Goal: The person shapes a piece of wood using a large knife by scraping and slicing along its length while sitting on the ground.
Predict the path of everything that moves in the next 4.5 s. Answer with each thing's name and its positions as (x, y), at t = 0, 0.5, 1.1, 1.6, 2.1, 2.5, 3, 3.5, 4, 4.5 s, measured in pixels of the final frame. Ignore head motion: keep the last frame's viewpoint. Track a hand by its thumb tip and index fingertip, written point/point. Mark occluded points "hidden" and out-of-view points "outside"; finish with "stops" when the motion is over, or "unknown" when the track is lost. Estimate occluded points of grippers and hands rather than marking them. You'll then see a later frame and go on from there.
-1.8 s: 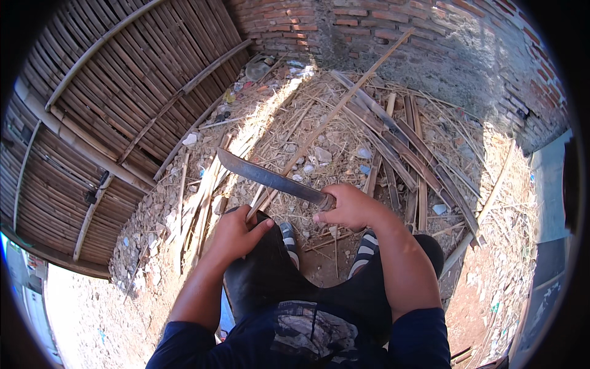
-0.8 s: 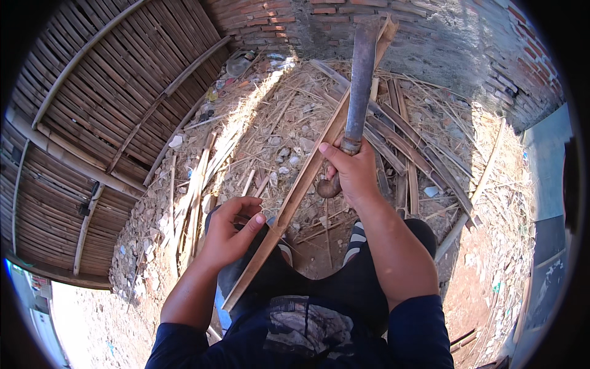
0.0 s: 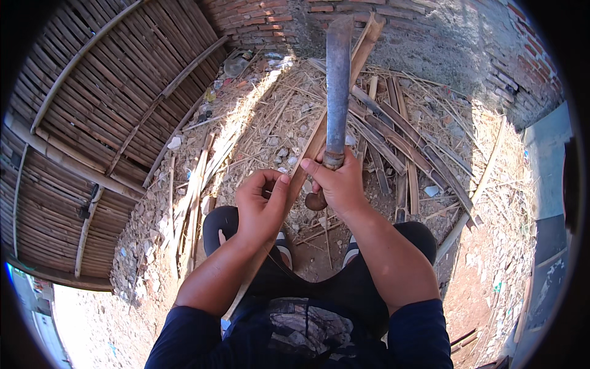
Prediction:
large machete knife: (336, 111) (350, 115) (359, 95) (328, 110) (340, 97) (366, 104) (336, 92) (287, 143) (308, 122) (315, 97)
long split bamboo strip: (309, 157) (313, 166) (297, 153) (282, 151) (278, 181) (281, 182) (280, 144) (296, 123) (296, 127) (242, 145)
left hand: (284, 177)/(284, 180) (260, 217)/(256, 203) (240, 266)/(231, 260) (212, 268)/(210, 266) (201, 301)/(201, 302) (195, 297)/(194, 298) (207, 235)/(203, 235) (238, 205)/(231, 207) (242, 195)/(234, 201) (216, 144)/(202, 140)
right hand: (306, 160)/(320, 159) (315, 155)/(331, 154) (345, 139)/(357, 138) (367, 151)/(378, 132) (371, 142)/(379, 132) (390, 131)/(403, 124) (351, 146)/(357, 145) (316, 183)/(323, 178) (332, 165)/(339, 157) (343, 162)/(349, 138)

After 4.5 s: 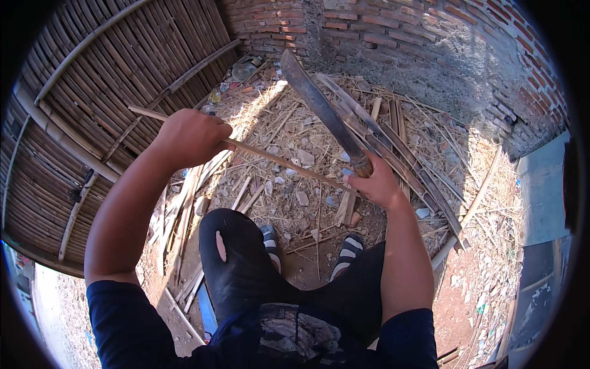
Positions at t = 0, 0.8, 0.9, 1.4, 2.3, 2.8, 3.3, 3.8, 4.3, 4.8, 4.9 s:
large machete knife: (326, 113) (389, 94) (409, 97) (353, 99) (339, 111) (264, 188) (253, 212) (259, 202) (261, 202) (274, 179) (271, 193)
long split bamboo strip: (254, 150) (353, 93) (371, 100) (340, 86) (296, 144) (297, 149) (297, 160) (288, 164) (281, 149) (292, 177) (291, 177)
left hand: (228, 146)/(214, 140) (350, 214)/(339, 182) (359, 204)/(350, 187) (285, 153)/(275, 161) (224, 225)/(211, 229) (227, 231)/(214, 233) (227, 238)/(211, 234) (208, 253)/(192, 251) (198, 256)/(186, 258) (197, 257)/(184, 254) (197, 255)/(185, 253)
right hand: (346, 178)/(353, 156) (349, 146)/(351, 140) (361, 140)/(361, 133) (366, 161)/(383, 147) (355, 165)/(366, 151) (326, 190)/(330, 173) (312, 209)/(318, 195) (323, 201)/(326, 186) (326, 196)/(330, 183) (331, 191)/(337, 179) (331, 192)/(336, 180)

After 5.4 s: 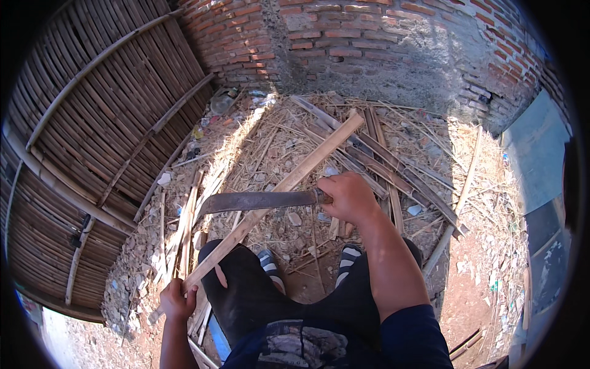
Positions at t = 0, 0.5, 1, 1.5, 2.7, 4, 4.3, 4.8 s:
large machete knife: (269, 200) (259, 215) (255, 212) (261, 197) (269, 185) (271, 188) (304, 148) (379, 115)
long split bamboo strip: (275, 195) (267, 198) (269, 201) (269, 188) (264, 194) (270, 188) (271, 191) (267, 216)
left hand: (194, 287)/(182, 287) (195, 286)/(182, 284) (208, 267)/(189, 268) (204, 263)/(187, 265) (208, 263)/(193, 258) (201, 276)/(197, 285) (200, 281)/(198, 289) (200, 283)/(188, 285)
right hand: (327, 195)/(329, 181) (313, 206)/(315, 196) (312, 218)/(313, 202) (315, 211)/(318, 198) (318, 202)/(320, 189) (333, 200)/(336, 186) (343, 186)/(345, 171) (357, 157)/(363, 160)

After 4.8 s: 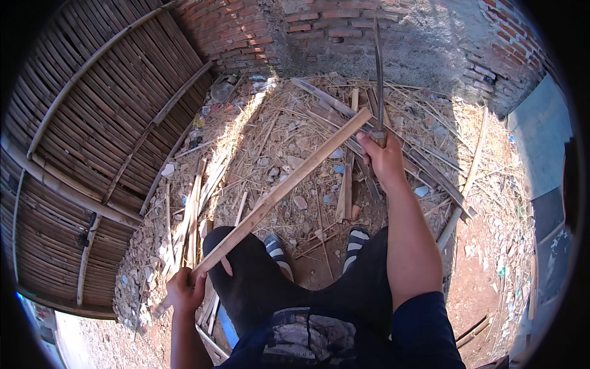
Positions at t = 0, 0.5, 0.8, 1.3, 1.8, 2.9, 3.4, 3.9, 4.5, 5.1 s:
large machete knife: (381, 92) (406, 102) (435, 126) (449, 141) (437, 140) (369, 161) (293, 158) (257, 189) (264, 193) (263, 192)
long split bamboo strip: (270, 200) (285, 170) (296, 157) (322, 158) (300, 181) (236, 173) (195, 173) (192, 178) stops
left hand: (204, 273)/(193, 276) (249, 202)/(226, 201) (300, 166)/(273, 165) (239, 171)/(210, 153) (128, 232)/(140, 207) (81, 184)/(100, 174) (108, 182)/(123, 184) (114, 175)/(120, 182) (123, 158)/(126, 174) (118, 157)/(125, 172)
right hand: (360, 136)/(366, 139) (384, 124)/(385, 127) (417, 121)/(414, 126) (429, 129)/(427, 132) (417, 128)/(417, 133) (359, 155)/(362, 163) (304, 182)/(318, 177) (277, 216)/(285, 206) (281, 222)/(286, 210) (285, 219)/(289, 206)

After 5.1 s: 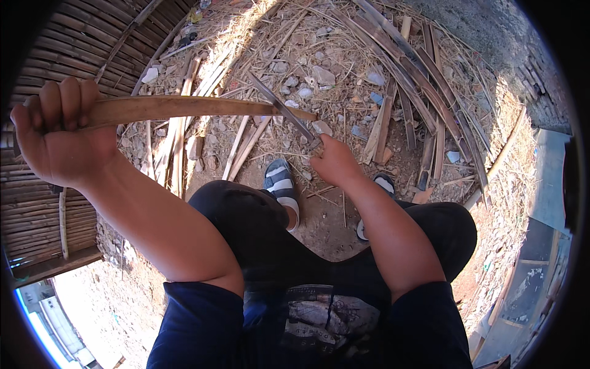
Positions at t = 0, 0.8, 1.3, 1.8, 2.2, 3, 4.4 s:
large machete knife: (288, 113) (300, 85) (278, 98) (282, 102) (287, 111) (286, 100) (284, 96)
right hand: (315, 158)/(322, 139) (310, 139)/(320, 128) (310, 148)/(317, 129) (314, 148)/(321, 130) (312, 158)/(319, 146) (315, 151)/(322, 136) (304, 150)/(312, 138)

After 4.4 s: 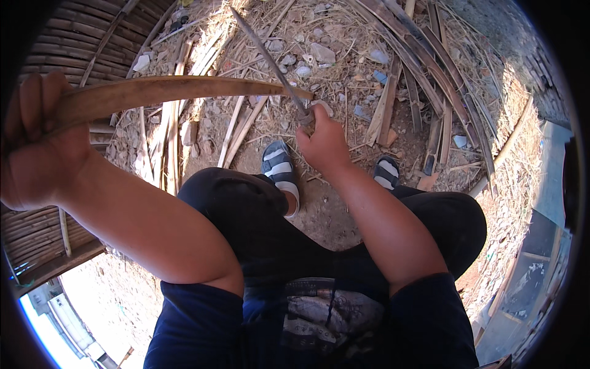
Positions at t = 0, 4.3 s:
large machete knife: (278, 74) (278, 96)
right hand: (301, 131)/(310, 119) (302, 146)/(310, 135)

